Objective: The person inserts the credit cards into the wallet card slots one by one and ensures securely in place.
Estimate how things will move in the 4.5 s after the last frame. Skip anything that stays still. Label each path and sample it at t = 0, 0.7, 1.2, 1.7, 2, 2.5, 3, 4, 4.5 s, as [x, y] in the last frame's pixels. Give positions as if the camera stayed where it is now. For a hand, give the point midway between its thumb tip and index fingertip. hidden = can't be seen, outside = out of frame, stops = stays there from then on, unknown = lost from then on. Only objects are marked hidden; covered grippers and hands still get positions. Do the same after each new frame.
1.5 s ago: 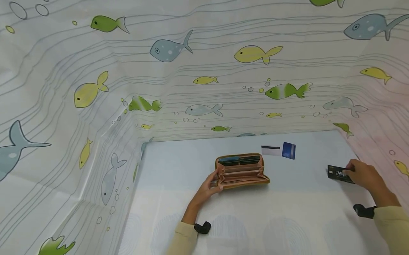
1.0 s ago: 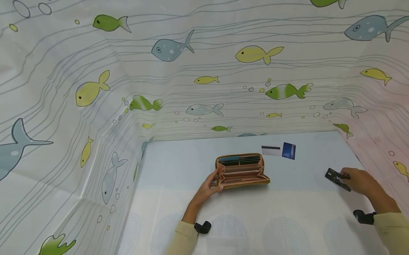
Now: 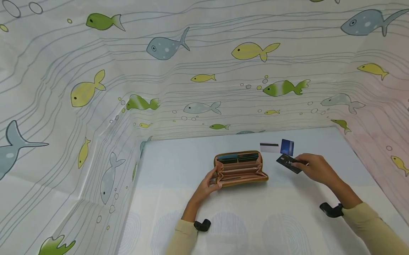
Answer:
black credit card: [289, 164] [263, 165] [251, 168] [247, 173] [246, 174] [248, 177] stops
right hand: [292, 165] [264, 167] [250, 168] [244, 173] [245, 175] [249, 177] [252, 179] [255, 181] [256, 180]

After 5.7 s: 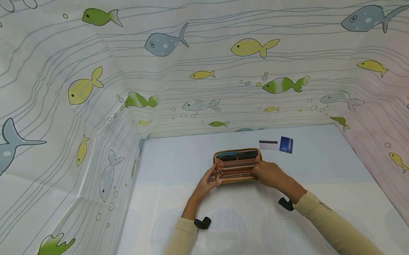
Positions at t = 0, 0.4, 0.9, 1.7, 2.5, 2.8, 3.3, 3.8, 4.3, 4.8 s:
right hand: [252, 177] [252, 176] [252, 175] [251, 176] [279, 159] [282, 155] [285, 146] stops

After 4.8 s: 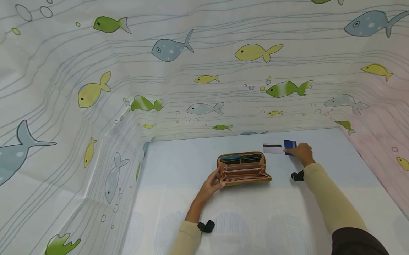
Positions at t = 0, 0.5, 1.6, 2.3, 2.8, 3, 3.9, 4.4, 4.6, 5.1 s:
blue credit card: [291, 147] [290, 147] [291, 147] [295, 148] [294, 143] [287, 143] [249, 154] [240, 164] [236, 167] [232, 172]
right hand: [291, 150] [292, 151] [292, 151] [298, 149] [296, 145] [290, 144] [252, 158] [243, 167] [240, 170] [235, 174]

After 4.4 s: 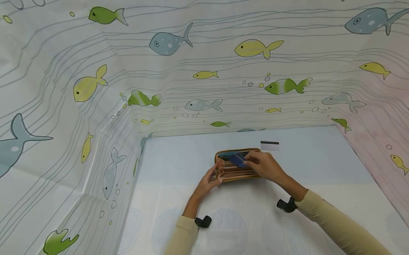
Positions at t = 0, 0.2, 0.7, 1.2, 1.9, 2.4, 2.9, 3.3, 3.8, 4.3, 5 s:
blue credit card: [238, 161] [234, 164] [231, 169] [229, 173] [229, 175] [229, 176] [228, 176] [228, 176] [228, 176] hidden hidden
right hand: [241, 164] [238, 167] [233, 171] [231, 175] [234, 178] [233, 178] [230, 178] stops

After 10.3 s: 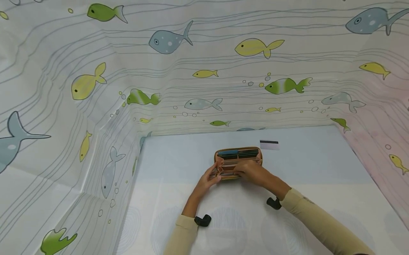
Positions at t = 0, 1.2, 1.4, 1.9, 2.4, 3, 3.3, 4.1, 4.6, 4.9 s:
right hand: [231, 174] [272, 147] [273, 145] [272, 142] [269, 145] [274, 149] [276, 150] [273, 145] [274, 142] [266, 143]

